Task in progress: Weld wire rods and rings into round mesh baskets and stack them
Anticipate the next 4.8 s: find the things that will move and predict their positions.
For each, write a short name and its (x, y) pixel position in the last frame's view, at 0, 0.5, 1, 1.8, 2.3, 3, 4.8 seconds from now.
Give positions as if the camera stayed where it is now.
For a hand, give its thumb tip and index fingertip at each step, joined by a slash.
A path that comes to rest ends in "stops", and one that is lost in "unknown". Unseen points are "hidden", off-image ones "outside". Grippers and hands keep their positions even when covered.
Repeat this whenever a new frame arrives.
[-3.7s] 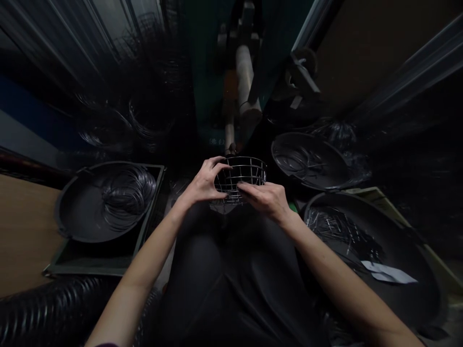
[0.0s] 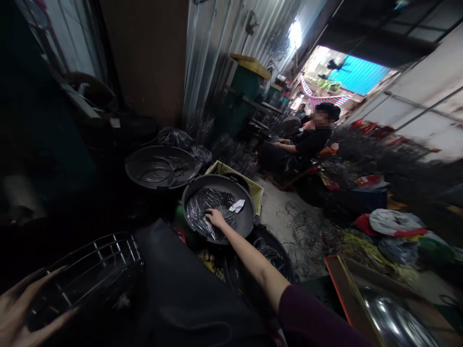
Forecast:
round wire mesh basket: hidden hidden hidden (53, 283) (38, 256) (25, 261) (88, 291)
short wire rod: hidden (257, 158) (178, 207) (57, 290) hidden hidden hidden
right hand: (204, 214)/(205, 211) (236, 174)/(237, 170) (182, 205)/(183, 200) (70, 297)/(52, 290) (57, 262)/(39, 261) (50, 247)/(52, 243) (86, 315)/(98, 298)

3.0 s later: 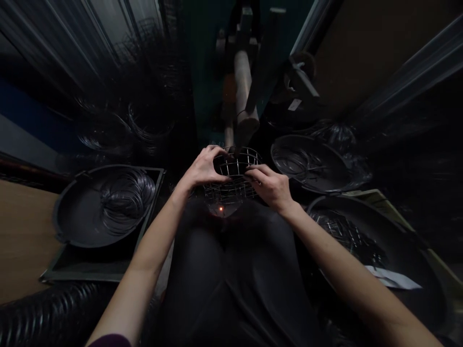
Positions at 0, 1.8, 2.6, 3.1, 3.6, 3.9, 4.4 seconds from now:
round wire mesh basket: (233, 173) (254, 216) (244, 210) (237, 206) (239, 190) (239, 185) (236, 174)
right hand: (246, 174)/(244, 172) (253, 230)/(253, 224) (239, 211)/(238, 207) (238, 223)/(232, 211) (242, 207)/(234, 198) (242, 199)/(235, 192) (241, 184)/(235, 177)

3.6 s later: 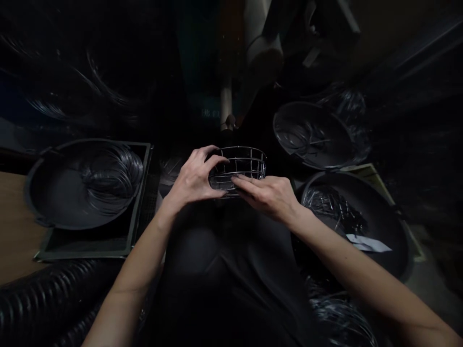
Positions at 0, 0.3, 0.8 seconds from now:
round wire mesh basket: (237, 171) (238, 165) (234, 151)
left hand: (224, 189)/(226, 162) (223, 183)/(226, 154) (222, 166)/(225, 135)
right hand: (240, 189)/(231, 180) (241, 181)/(232, 173) (240, 163)/(233, 155)

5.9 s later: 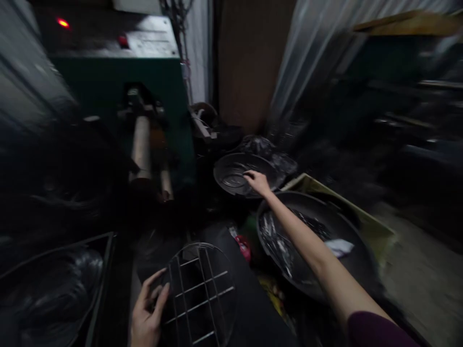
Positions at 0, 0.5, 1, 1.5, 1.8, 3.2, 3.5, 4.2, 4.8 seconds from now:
round wire mesh basket: (200, 297) (196, 289) (172, 317) (192, 297) (192, 290) (194, 288) (189, 282) (189, 282) (202, 291)
left hand: (167, 287)/(161, 273) (162, 273)/(161, 264) (108, 314)/(139, 273) (154, 309)/(149, 289) (156, 309)/(152, 291) (166, 291)/(154, 270) (101, 296)/(99, 291) (82, 291)/(65, 303) outside
right hand: (244, 174)/(242, 174) (206, 133)/(203, 127) (187, 245)/(184, 240) (191, 252)/(183, 247) (191, 252)/(185, 245) (217, 225)/(213, 215) unknown

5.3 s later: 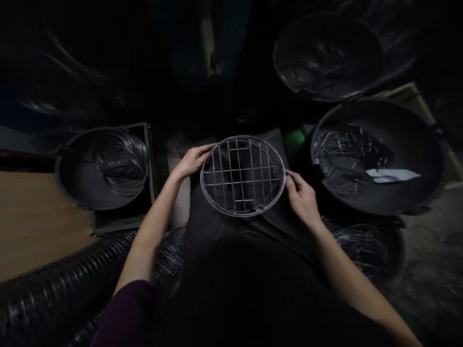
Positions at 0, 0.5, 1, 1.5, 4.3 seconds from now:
round wire mesh basket: (243, 175) (243, 172) (251, 165) (247, 176) (226, 171)
left hand: (215, 151)/(219, 144) (214, 155)/(215, 145) (208, 154)/(211, 150) (204, 151)/(208, 144) (217, 149)/(219, 133)
right hand: (287, 177)/(281, 170) (270, 185)/(273, 168) (261, 211)/(271, 185) (269, 199)/(276, 180) (250, 206)/(277, 173)

